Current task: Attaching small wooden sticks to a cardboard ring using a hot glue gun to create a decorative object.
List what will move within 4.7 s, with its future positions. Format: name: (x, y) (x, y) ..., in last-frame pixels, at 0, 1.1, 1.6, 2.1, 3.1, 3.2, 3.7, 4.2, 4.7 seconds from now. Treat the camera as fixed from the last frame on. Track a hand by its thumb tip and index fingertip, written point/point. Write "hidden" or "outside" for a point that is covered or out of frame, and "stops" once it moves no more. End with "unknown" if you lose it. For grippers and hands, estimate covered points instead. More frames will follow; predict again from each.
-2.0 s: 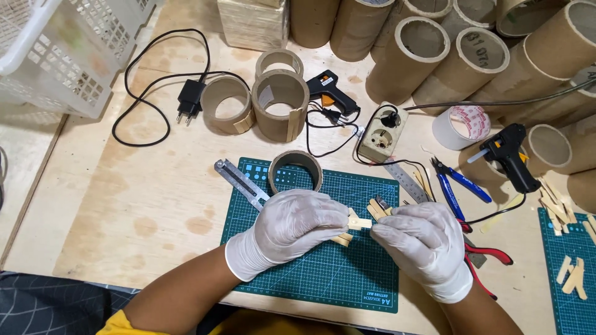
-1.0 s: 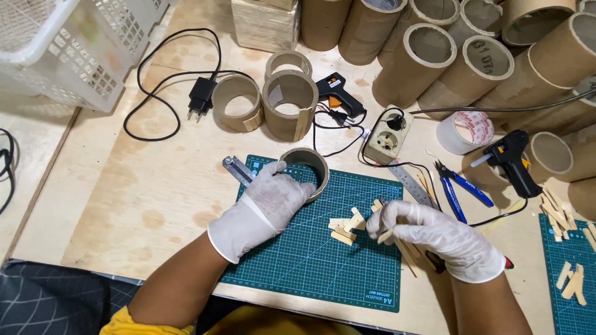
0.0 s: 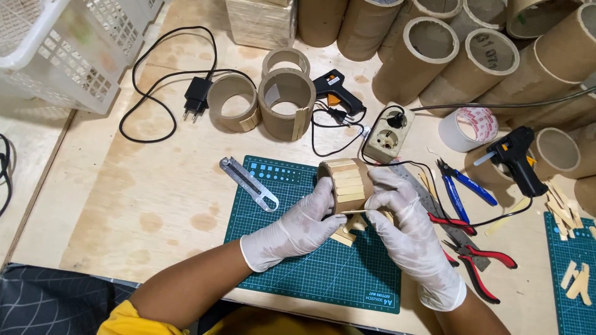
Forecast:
short cardboard ring with glued sticks: (346, 186) (350, 194) stops
left hand: (345, 219)/(348, 188) (346, 224)/(356, 185) (345, 227)/(349, 190) (339, 228)/(339, 184) (344, 216)/(358, 179) (343, 216)/(357, 179) (346, 221)/(360, 183) (347, 223)/(354, 184) (348, 221)/(359, 184)
right hand: (370, 214)/(367, 213) (376, 214)/(371, 215) (371, 214)/(371, 215) (372, 215)/(373, 216) (371, 212)/(378, 205) (370, 213)/(376, 203) (365, 215)/(379, 200) (364, 215)/(374, 203) (362, 215)/(373, 202)

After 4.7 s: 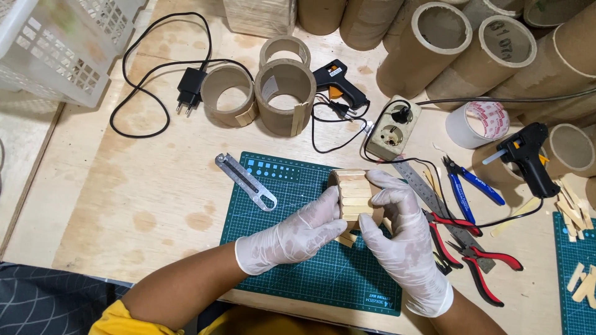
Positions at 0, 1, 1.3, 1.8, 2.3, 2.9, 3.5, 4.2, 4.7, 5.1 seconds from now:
short cardboard ring with glued sticks: (355, 197) (354, 195) (351, 196) (353, 197) (356, 201) (356, 204) (354, 204) (296, 159) (288, 162) (286, 164)
left hand: (347, 223)/(360, 183) (339, 213)/(349, 191) (341, 209)/(350, 187) (346, 210)/(359, 186) (335, 225)/(357, 194) (349, 218)/(362, 189) (347, 217)/(356, 193) (295, 200)/(313, 175) (298, 194)/(300, 173) (321, 182)/(323, 168)
right hand: (362, 217)/(375, 204) (379, 220)/(369, 193) (368, 228)/(363, 194) (352, 229)/(367, 194) (388, 237)/(375, 199) (383, 261)/(377, 210) (372, 254)/(373, 207) (408, 200)/(406, 183) (389, 210)/(380, 198) (531, 169)/(532, 146)

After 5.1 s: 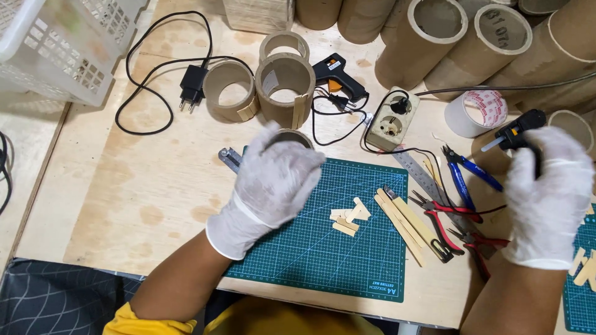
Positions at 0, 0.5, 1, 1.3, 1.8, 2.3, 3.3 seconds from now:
small flat wooden stick: hidden (361, 207) (361, 211) (360, 201) (352, 191) (350, 187) (353, 193)
black hot glue gun with glue stick: (523, 135) (521, 136) (518, 134) (528, 128) (479, 155) (411, 206) (415, 201)
left hand: (320, 171)/(322, 156) (338, 210)/(348, 207) (357, 213)/(359, 202) (346, 202)/(351, 188) (340, 197)/(342, 178) (338, 195)/(339, 175) (337, 202)/(340, 184)
right hand: (527, 153)/(527, 131) (530, 151)/(552, 125) (515, 154)/(542, 121) (532, 153)/(554, 117) (455, 201)/(457, 140) (395, 220)/(388, 204) (406, 223)/(388, 196)

